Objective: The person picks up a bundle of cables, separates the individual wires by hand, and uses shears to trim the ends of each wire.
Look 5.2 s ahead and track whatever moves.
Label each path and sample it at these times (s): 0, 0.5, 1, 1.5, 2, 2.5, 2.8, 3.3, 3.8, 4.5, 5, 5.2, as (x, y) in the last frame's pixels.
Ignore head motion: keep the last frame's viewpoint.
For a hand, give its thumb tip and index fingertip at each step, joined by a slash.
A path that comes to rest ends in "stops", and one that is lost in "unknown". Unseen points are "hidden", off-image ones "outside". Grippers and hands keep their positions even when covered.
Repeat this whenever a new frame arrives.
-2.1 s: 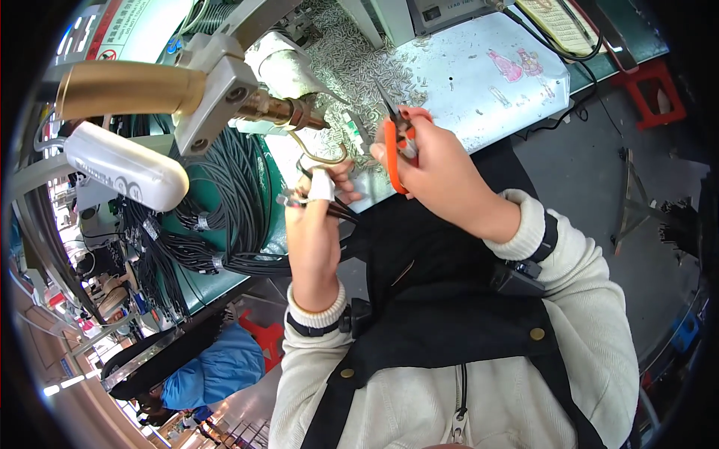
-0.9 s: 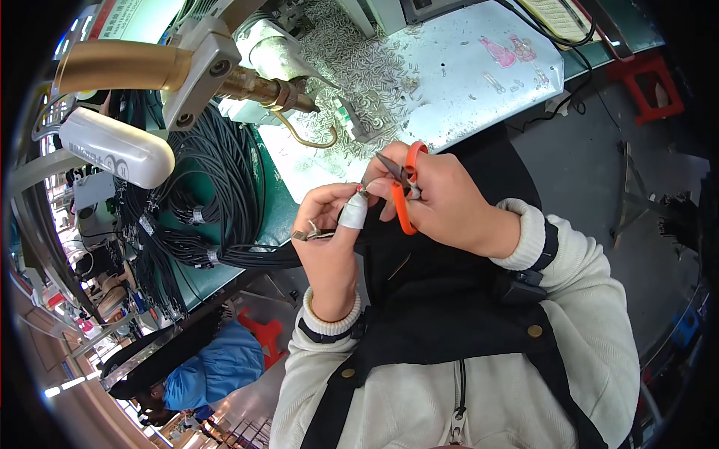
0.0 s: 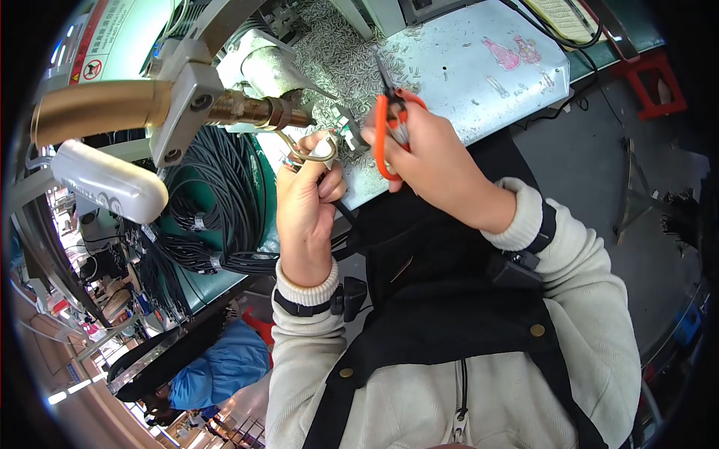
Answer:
orange-handled shears: (392, 112) (365, 100) (372, 103) (385, 236) (407, 249) (409, 187) (416, 183) (410, 211) (404, 203) (360, 94) (359, 95) (380, 105)
bundle of black cables: (334, 200) (327, 195) (329, 201) (341, 241) (335, 239) (340, 239) (346, 230) (330, 233) (338, 221) (318, 193) (319, 198) (335, 215)
left hand: (325, 144)/(326, 137) (322, 145)/(321, 142) (326, 148)/(327, 140) (377, 210)/(383, 197) (364, 214)/(354, 207) (366, 212)/(352, 199) (373, 208)/(359, 197) (362, 211)/(351, 198) (339, 180)/(338, 165) (319, 143)/(319, 137) (324, 145)/(320, 134) (327, 161)/(330, 146)
right hand: (366, 139)/(378, 142) (348, 121)/(358, 125) (349, 124)/(363, 129) (376, 226)/(376, 205) (397, 202)/(382, 192) (404, 204)/(389, 187) (395, 193)/(389, 183) (396, 224)/(422, 206) (387, 215)/(403, 209) (343, 117)/(362, 118) (344, 118)/(360, 119) (357, 131)/(370, 130)

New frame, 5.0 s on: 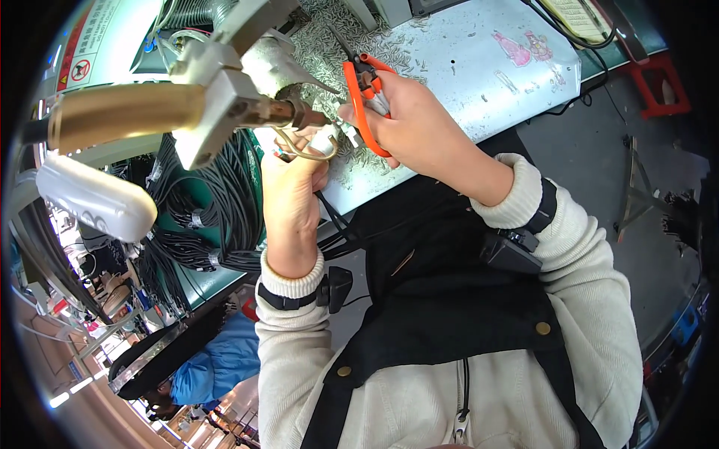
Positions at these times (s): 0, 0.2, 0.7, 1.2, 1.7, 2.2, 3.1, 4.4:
orange-handled shears: (362, 88) (384, 99) (387, 168) (417, 240) (412, 181) (398, 216) (364, 92) (400, 247)
bundle of black cables: (319, 195) (336, 214) (368, 213) (350, 221) (349, 222) (340, 223) (335, 199) (234, 196)
left hand: (325, 141)/(320, 129) (328, 158)/(331, 142) (381, 209)/(384, 184) (361, 218)/(357, 199) (367, 210)/(352, 194) (349, 210)/(343, 200) (323, 136)/(322, 131) (258, 206)/(221, 203)
right hand: (346, 112)/(362, 113) (359, 127)/(373, 125) (382, 204)/(376, 179) (399, 202)/(388, 195) (387, 196)/(389, 182) (386, 234)/(409, 208) (356, 115)/(359, 114) (382, 259)/(398, 248)

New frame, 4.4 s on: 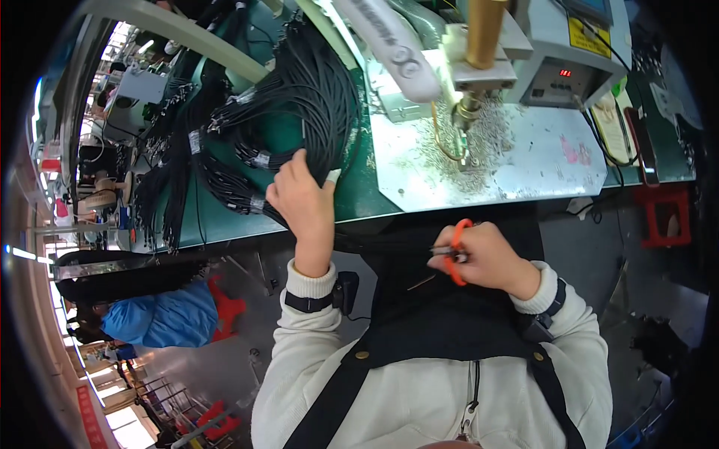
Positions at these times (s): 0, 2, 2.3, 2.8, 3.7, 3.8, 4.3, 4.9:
orange-handled shears: (455, 253) (341, 208) (338, 188) (331, 192) (331, 189) (329, 188) (332, 192) (310, 283)
bundle of black cables: (315, 157) (283, 177) (262, 184) (235, 183) (210, 222) (220, 225) (210, 245) (249, 258)
left hand: (327, 178)/(302, 156) (278, 154)/(297, 144) (221, 158)/(250, 147) (173, 141)/(189, 121) (123, 220)/(123, 202) (134, 222)/(134, 207) (120, 244)/(116, 231) (263, 265)/(255, 225)
right hand: (437, 257)/(453, 253) (317, 211)/(315, 205) (328, 199)/(326, 189) (329, 206)/(324, 195) (332, 200)/(321, 184) (331, 199)/(320, 184) (325, 198)/(315, 190) (290, 295)/(294, 286)

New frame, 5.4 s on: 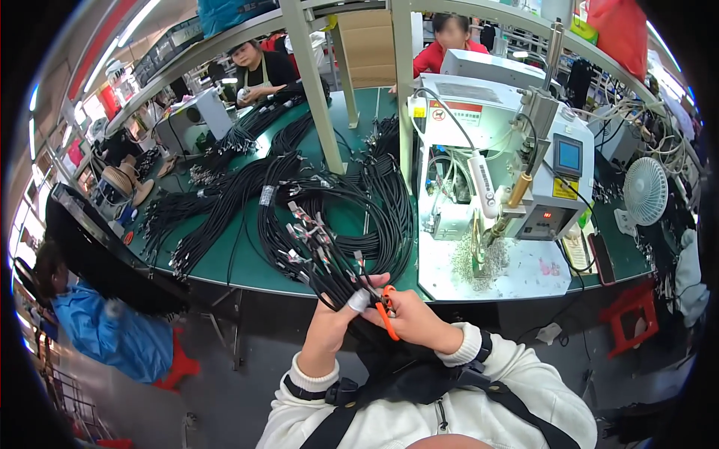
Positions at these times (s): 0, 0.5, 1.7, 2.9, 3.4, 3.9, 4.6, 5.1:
orange-handled shears: (385, 311) (395, 298) (394, 302) (403, 294) (418, 288) (405, 294) (447, 311) (418, 290)
bundle of black cables: (343, 283) (353, 274) (362, 291) (367, 284) (347, 282) (358, 274) (339, 297) (357, 280)
left hand: (369, 295)/(372, 268) (378, 292)/(382, 271) (370, 293)/(383, 281) (379, 280)/(384, 271) (349, 257)/(360, 251) (376, 263)/(380, 247) (358, 302)/(369, 291) (380, 280)/(388, 266)
right hand: (367, 319)/(374, 310) (381, 305)/(389, 298) (377, 299)/(377, 306) (386, 294)/(389, 288) (397, 283)/(390, 283) (390, 293)/(395, 297) (436, 322)/(431, 312) (394, 289)/(398, 272)

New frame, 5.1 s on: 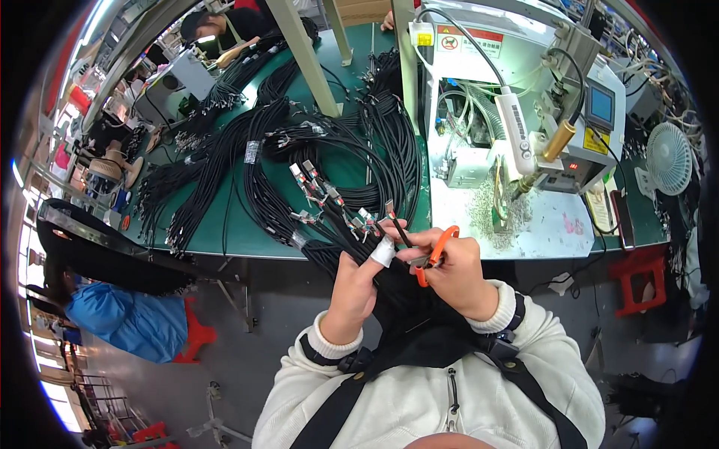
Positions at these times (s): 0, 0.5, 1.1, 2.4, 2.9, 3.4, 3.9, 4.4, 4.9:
orange-handled shears: (433, 257) (425, 256) (460, 258) (445, 271) (560, 305) (588, 324) (623, 317) (534, 310) (533, 305)
bundle of black cables: (359, 247) (368, 250) (408, 245) (399, 240) (435, 274) (543, 289) (547, 278) (516, 288) (503, 285)
left hand: (387, 245)/(396, 228) (386, 240)/(399, 227) (433, 248)/(431, 239) (420, 261)/(430, 261) (458, 278)/(463, 272) (550, 293)/(556, 275) (556, 290)/(561, 278) (525, 282)/(529, 269) (513, 289)/(518, 277)
right hand: (404, 256)/(408, 237) (403, 257)/(407, 253) (430, 247)/(434, 226) (409, 276)/(392, 256) (520, 275)/(501, 232) (555, 320)/(566, 252) (612, 308)/(638, 231) (523, 308)/(534, 256) (508, 308)/(514, 266)

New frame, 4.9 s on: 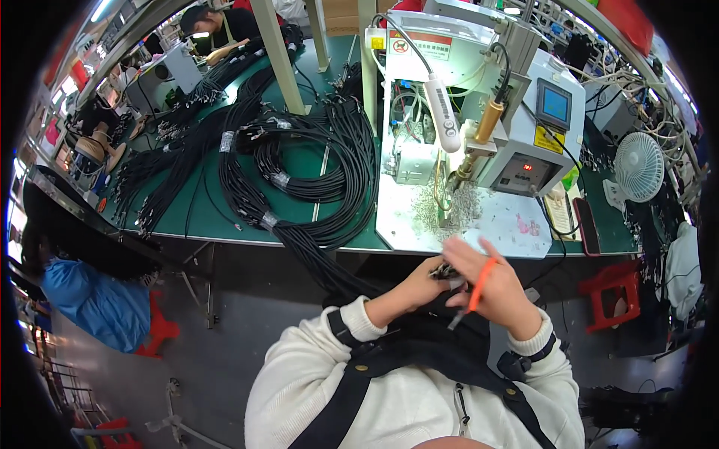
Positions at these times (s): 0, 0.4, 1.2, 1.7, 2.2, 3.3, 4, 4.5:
orange-handled shears: (475, 294) (497, 257) (459, 278) (458, 256) (455, 257) (466, 224) (450, 208) (455, 213)
bundle of black cables: (446, 276) (425, 254) (401, 247) (398, 254) (407, 246) (408, 232) stops
left hand: (460, 283)/(465, 272) (447, 259)/(449, 256) (420, 259)/(419, 249) (416, 261)/(415, 250) (425, 256)/(422, 246) (425, 209)/(424, 206) (424, 207)/(422, 204) (423, 210)/(423, 210)
right hand: (449, 297)/(452, 252) (481, 240)/(479, 228) (440, 257)/(447, 245) (439, 254)/(439, 249) (442, 250)/(443, 250) (453, 222)/(454, 230) (444, 213)/(443, 210) (445, 214)/(444, 214)

